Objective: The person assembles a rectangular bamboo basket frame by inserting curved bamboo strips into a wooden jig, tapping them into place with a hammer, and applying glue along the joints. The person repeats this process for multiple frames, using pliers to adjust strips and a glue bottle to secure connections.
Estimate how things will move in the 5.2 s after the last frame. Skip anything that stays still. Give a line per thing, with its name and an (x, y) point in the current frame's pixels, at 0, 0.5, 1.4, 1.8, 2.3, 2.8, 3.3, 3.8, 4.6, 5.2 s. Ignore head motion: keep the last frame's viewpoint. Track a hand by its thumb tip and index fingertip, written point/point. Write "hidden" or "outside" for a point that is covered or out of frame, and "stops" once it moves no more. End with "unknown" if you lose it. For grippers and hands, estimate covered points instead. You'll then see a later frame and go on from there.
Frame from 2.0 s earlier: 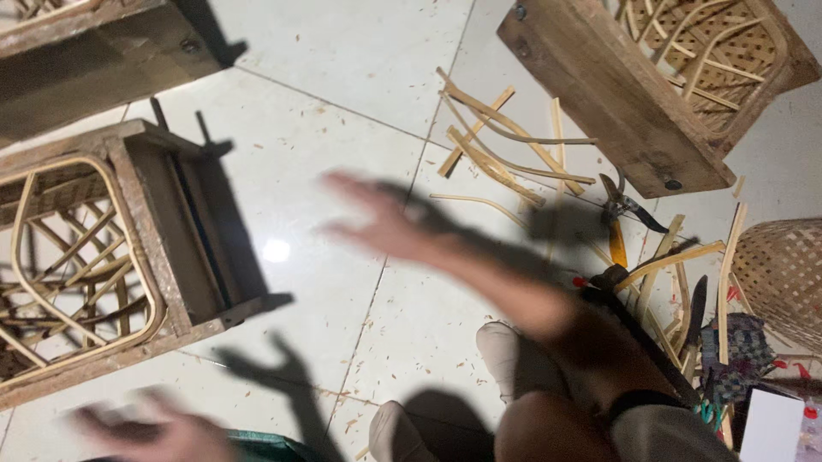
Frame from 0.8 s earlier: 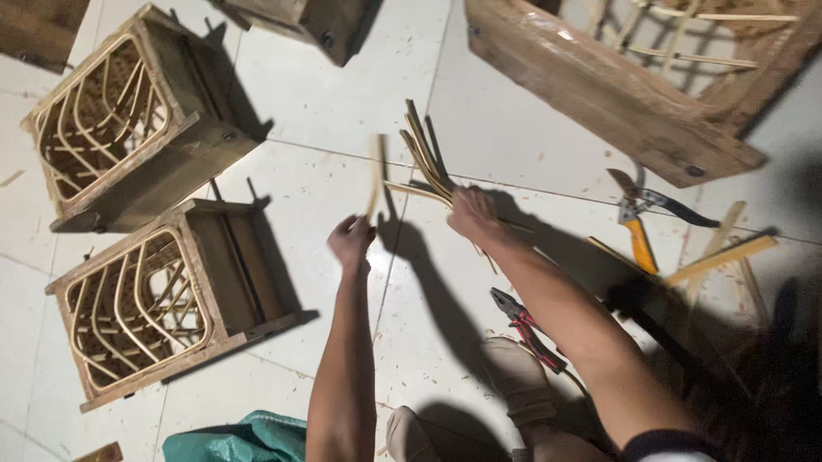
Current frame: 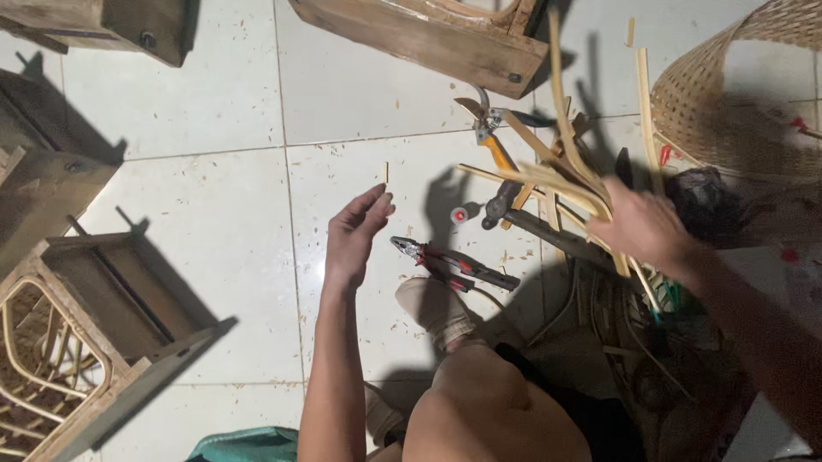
bunch of bamboo strips: (584, 193) (594, 195) (558, 177) stops
wooden jig with bamboo basket: (430, 26) (430, 26) outside (312, 75) (335, 135) (293, 177) (289, 197) (305, 204) (300, 194) (299, 183)
hammer: (533, 222) (533, 222) (533, 222) (533, 222) (533, 222) (533, 222) (533, 222) (514, 207) (370, 179) (274, 73)
left hand: (388, 201)/(385, 184) (350, 138)/(339, 130) (323, 136)/(305, 107) (295, 241)/(263, 171) (329, 263)/(297, 233) (341, 298)/(296, 285) (340, 312)/(309, 298) (347, 312)/(327, 289) (334, 317)/(330, 283) (279, 273)/(267, 264)
right hand: (594, 222)/(609, 195) (560, 165)/(580, 112) (327, 50)/(348, 33) (317, 199)/(329, 193) (397, 217)/(412, 165) (459, 228)/(463, 212) (528, 235)/(533, 218) (512, 249)/(510, 224) (433, 179)/(432, 162) (333, 72)/(333, 70)

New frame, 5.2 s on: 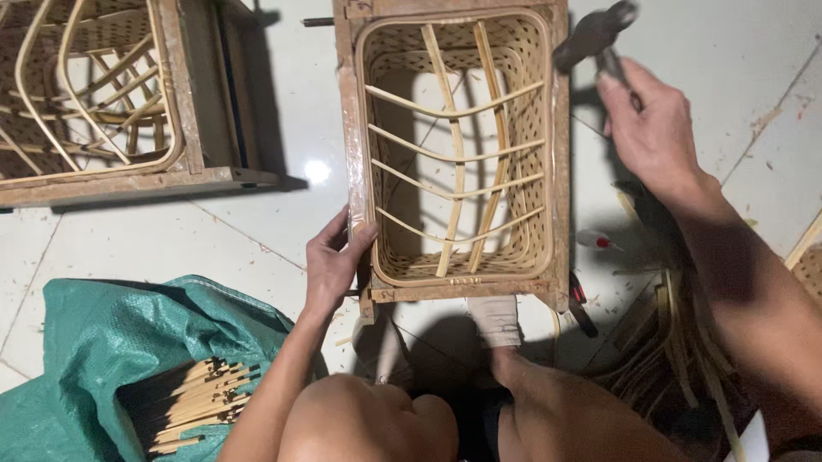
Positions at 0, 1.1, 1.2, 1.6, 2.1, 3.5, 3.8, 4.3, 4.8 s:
wooden jig with bamboo basket: (456, 151) (460, 161) (455, 153) (452, 153) (458, 164) (450, 167) (438, 162) (434, 157) (442, 152)
hammer: (608, 58) (310, 87) (306, 114) (290, 239) (359, 315) (494, 302) (579, 285) (578, 186) (469, 39)
left hand: (373, 229)/(356, 204) (360, 244)/(343, 216) (359, 266)/(343, 236) (327, 268)/(343, 242) (324, 272)/(346, 246) (394, 290)/(412, 261) (375, 298)/(415, 271) (349, 214)/(327, 185) (331, 191)/(331, 176)
right hand: (607, 79)/(596, 71) (368, 90)/(358, 68) (372, 130)/(359, 103) (382, 241)/(380, 221) (434, 314)/(414, 277) (523, 326)/(524, 298) (584, 310)/(592, 292) (585, 208)/(581, 184) (482, 66)/(473, 42)

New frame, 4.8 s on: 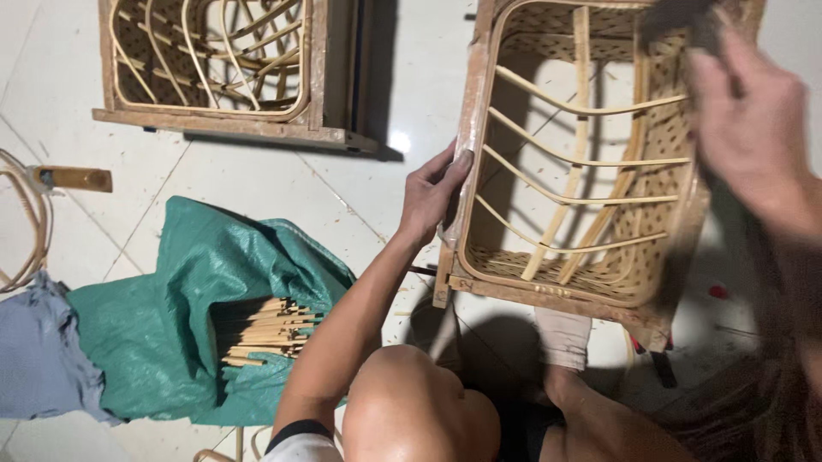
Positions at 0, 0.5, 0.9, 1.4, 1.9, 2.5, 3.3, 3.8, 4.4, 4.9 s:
wooden jig with bamboo basket: (591, 148) (635, 148) (583, 129) (598, 139) (587, 142) (571, 129) (565, 128) (585, 131) (573, 137) (579, 142)
hammer: (700, 28) (562, 247) (699, 418) (740, 389) (740, 389) (740, 389) hidden hidden hidden hidden
red-handled pliers: (655, 359) (655, 359) (655, 359) (655, 359) (678, 346) (692, 168) (528, 64) (602, 58) (586, 84) outside
left hand: (463, 158)/(460, 143) (485, 239)/(483, 211) (511, 267)/(511, 237) (512, 271)/(513, 239) (515, 310)/(516, 276) (455, 81)/(443, 46) (463, 61)/(445, 26) (535, 0)/outside (524, 14)/outside (547, 7)/outside
right hand: (704, 63)/(699, 33) (587, 271)/(582, 230) (693, 446)/(719, 424) (643, 317)/(697, 300) (648, 336)/(662, 333) (693, 189)/(670, 170) (530, 89)/(557, 97) (573, 53)/(562, 76) (560, 63)/(554, 94) (817, 56)/outside

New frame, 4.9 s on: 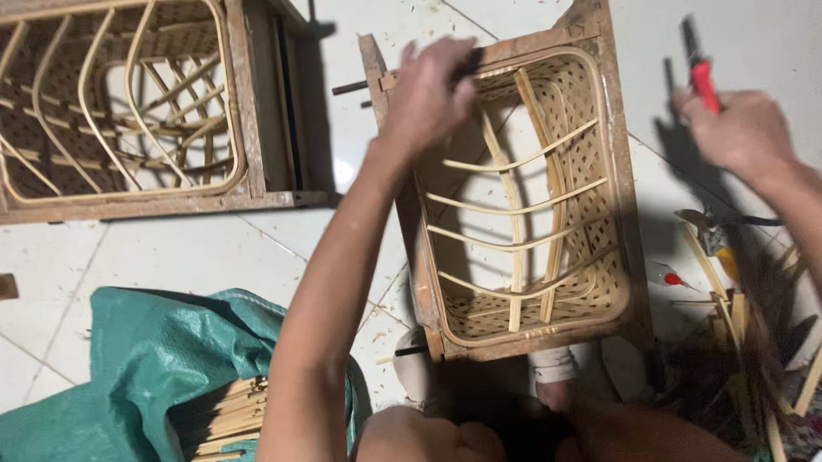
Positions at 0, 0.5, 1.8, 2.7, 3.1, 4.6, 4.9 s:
wooden jig with bamboo basket: (516, 199) (517, 198) (514, 192) (539, 187) (511, 188) (503, 190) (496, 175)
hammer: hidden hidden hidden hidden (655, 351) (618, 276) (615, 197)
red-handled pliers: (701, 77) (621, 125) stops
left hand: (459, 88)/(469, 43) (479, 91)/(521, 43) (433, 109)/(461, 70) (510, 411)/(517, 347) (465, 330)/(502, 309) (452, 325)/(463, 294) (417, 204)/(387, 173)
right hand: (676, 103)/(695, 144) (539, 98)/(546, 89) (473, 104)/(475, 117) (611, 377)/(618, 353) (593, 430)/(597, 406) (633, 312)/(631, 292) (647, 219)/(644, 210)

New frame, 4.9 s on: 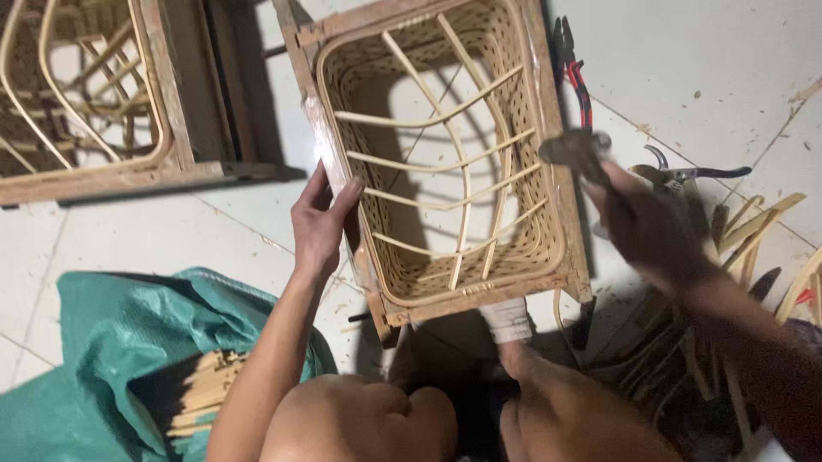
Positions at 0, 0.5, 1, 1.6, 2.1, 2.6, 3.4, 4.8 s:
wooden jig with bamboo basket: (439, 151) (437, 152) (445, 153) (446, 155) (438, 169) (424, 156) (420, 161) (410, 158)
hammer: (591, 167) outside outside (343, 46) (494, 300) (622, 307) hidden hidden
glue bottle with red cap: (613, 233) (613, 233) (613, 233) (613, 233) (613, 233) (613, 233) (633, 153) (402, 25)
left hand: (354, 188)/(328, 158) (344, 182)/(327, 155) (342, 166)/(327, 145) (310, 189)/(337, 179) (387, 308)/(376, 279) (417, 316)/(412, 287) (320, 64)/(282, 22) (323, 80)/(286, 50)
right hand: (596, 188)/(596, 178) (561, 10)/(548, 3) outside/(508, 9) (333, 54)/(340, 50) (518, 330)/(511, 294) (608, 332)/(626, 311) (584, 185)/(607, 144) (389, 32)/outside

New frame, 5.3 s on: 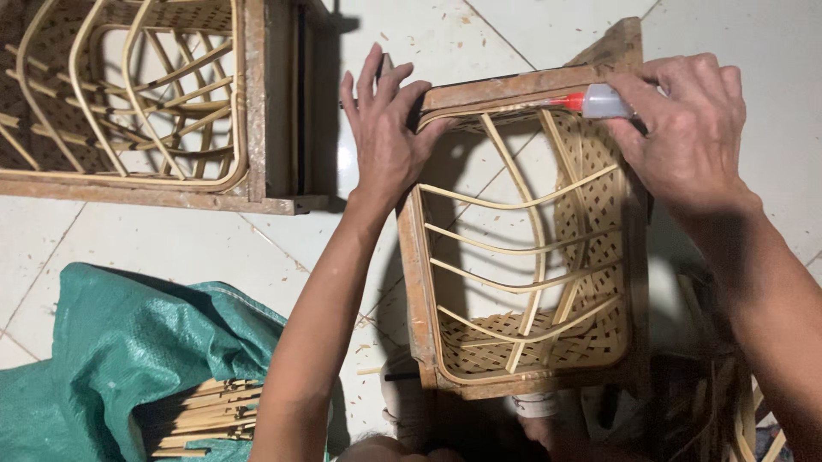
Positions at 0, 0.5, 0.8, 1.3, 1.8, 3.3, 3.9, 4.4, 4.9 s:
wooden jig with bamboo basket: (524, 237) (519, 240) (516, 233) (512, 237) (507, 237) (498, 228) (489, 226) (495, 223) (526, 243)
glue bottle with red cap: (600, 101) (628, 100) (632, 98) (673, 131) (635, 210) (613, 322) (616, 367) (615, 411) (638, 379)
left hand: (453, 128)/(428, 91) (451, 128)/(428, 93) (450, 127)/(429, 90) (453, 126)/(428, 90) (455, 122)/(429, 90) (449, 118)/(421, 85) (442, 114)/(420, 76) (444, 106)/(420, 68) (426, 182)/(396, 138)
right hand: (605, 116)/(616, 86) (629, 109)/(641, 85) (644, 107)/(656, 78) (662, 152)/(677, 128) (643, 211)/(625, 232) (616, 334)/(606, 329) (615, 375)/(612, 392) (619, 419)/(610, 420) (645, 402)/(659, 372)

